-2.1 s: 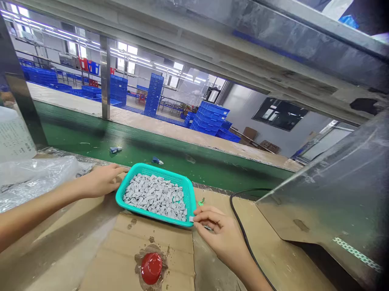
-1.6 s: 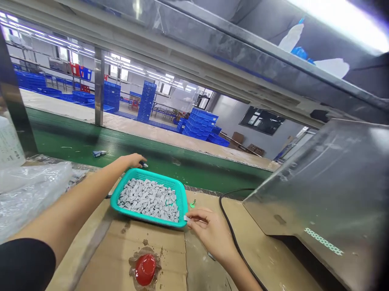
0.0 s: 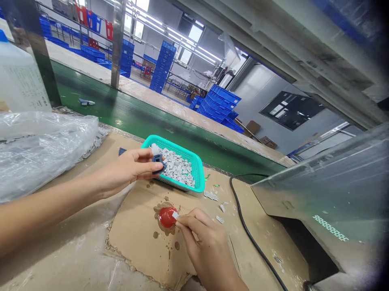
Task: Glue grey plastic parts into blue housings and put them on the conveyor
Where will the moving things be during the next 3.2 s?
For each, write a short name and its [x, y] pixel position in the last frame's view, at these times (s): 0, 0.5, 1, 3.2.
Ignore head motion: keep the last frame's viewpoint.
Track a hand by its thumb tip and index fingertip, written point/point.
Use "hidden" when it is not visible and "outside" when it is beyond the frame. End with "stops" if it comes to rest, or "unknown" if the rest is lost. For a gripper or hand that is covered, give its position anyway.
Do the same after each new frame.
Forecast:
blue housing with grey tip: [158, 160] [171, 192] [171, 188] [122, 84]
small grey plastic part: [176, 216] [194, 191] [192, 190] hidden
left hand: [164, 164]/[166, 162] [176, 191]/[177, 187] [176, 195]/[180, 194] [118, 93]/[115, 82]
right hand: [184, 221]/[173, 227] [196, 197]/[196, 189] [195, 198]/[192, 191] unknown

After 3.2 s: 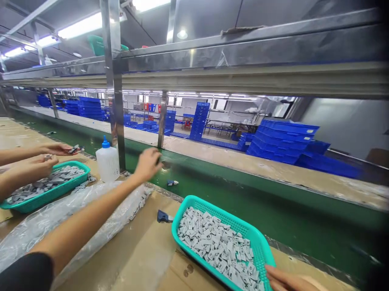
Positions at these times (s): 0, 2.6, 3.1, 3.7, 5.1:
blue housing with grey tip: [163, 217] [163, 217] [163, 217] [163, 217] [190, 280]

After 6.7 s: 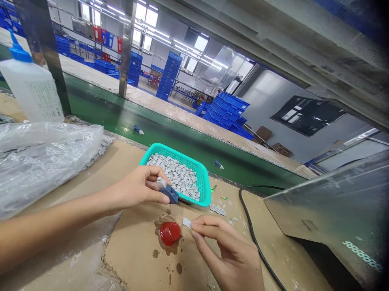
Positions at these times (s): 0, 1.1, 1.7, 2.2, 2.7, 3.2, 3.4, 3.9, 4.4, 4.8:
blue housing with grey tip: [168, 192] [156, 148] [149, 113] stops
blue housing with grey tip: [138, 129] [138, 129] hidden hidden [169, 167] [153, 175] [153, 175] [157, 168] [158, 162] [162, 175]
small grey plastic part: hidden hidden hidden [189, 167] [211, 202] [210, 202] [211, 203] [187, 228] [179, 230] [180, 228]
left hand: [172, 200]/[168, 187] [155, 144]/[158, 136] [140, 123]/[141, 118] unknown
right hand: [194, 232]/[188, 235] [194, 169]/[189, 159] [188, 177]/[181, 181] [193, 171]/[185, 172] [214, 202]/[211, 200] [212, 205]/[210, 202] [212, 206]/[209, 202] [194, 233]/[189, 237] [189, 236]/[180, 235] [195, 233]/[184, 232]

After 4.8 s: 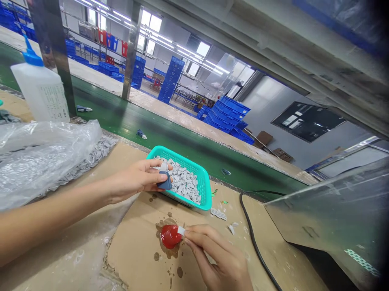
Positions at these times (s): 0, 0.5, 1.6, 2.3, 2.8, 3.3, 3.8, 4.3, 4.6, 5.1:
blue housing with grey tip: [164, 178] [172, 195] [149, 123] [131, 134] stops
small grey plastic part: [181, 231] [194, 221] hidden hidden hidden hidden hidden hidden hidden hidden
blue housing with grey tip: [142, 134] [142, 134] [142, 134] [109, 115] [141, 122] [161, 155] [159, 157] [182, 212] [180, 210] [176, 179]
small grey plastic part: hidden hidden hidden [205, 183] [212, 207] [210, 207] [186, 234] [197, 236] [193, 237] [180, 235]
left hand: [169, 176]/[175, 169] [175, 200]/[175, 187] [152, 131]/[157, 121] [116, 106]/[116, 105] [134, 115]/[141, 116] [158, 148]/[162, 153] [160, 152]/[162, 153] [203, 238]/[193, 227] [197, 229]/[186, 216] [178, 190]/[186, 179]
right hand: [195, 237]/[185, 235] [201, 229]/[193, 230] [195, 181]/[189, 181] [207, 184]/[202, 188] [212, 209]/[212, 206] [213, 211]/[211, 212] [193, 247]/[186, 245] [203, 248]/[197, 246] [203, 243]/[194, 241] [190, 246]/[181, 244]

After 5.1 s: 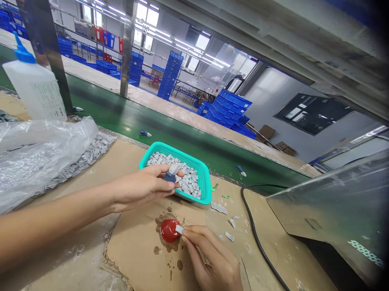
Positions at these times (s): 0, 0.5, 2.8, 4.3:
blue housing with grey tip: [172, 173] [173, 170] [133, 124] [133, 124]
blue housing with grey tip: [145, 133] [145, 133] hidden [158, 165]
small grey plastic part: hidden hidden [194, 175] [189, 227]
right hand: [189, 240]/[180, 238] [195, 232]/[186, 232] [199, 176]/[192, 177] [192, 229]/[186, 226]

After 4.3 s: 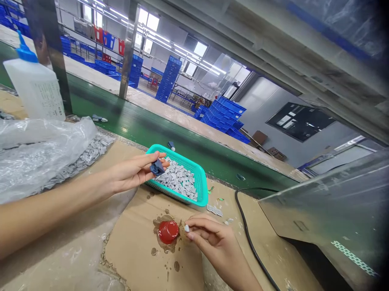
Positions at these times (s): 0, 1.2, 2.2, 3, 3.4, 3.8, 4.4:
blue housing with grey tip: [158, 167] [170, 180] [177, 202] [142, 148] [136, 139] stops
small grey plastic part: [187, 229] [180, 224] [184, 207] hidden hidden hidden hidden
blue housing with grey tip: [171, 145] [171, 145] [171, 145] [171, 145] [127, 118] [181, 123] [176, 157]
small grey plastic part: hidden hidden hidden hidden [198, 185] [204, 200] [208, 203]
left hand: [158, 154]/[165, 153] [174, 184]/[179, 177] [183, 210]/[175, 199] [147, 138]/[149, 131] [127, 123]/[127, 120] [157, 129]/[158, 127] [172, 156]/[174, 157]
right hand: [189, 231]/[184, 228] [189, 232]/[181, 232] [188, 213]/[182, 207] [191, 189]/[185, 191] [201, 186]/[196, 187] [209, 204]/[206, 206] [209, 203]/[208, 203]

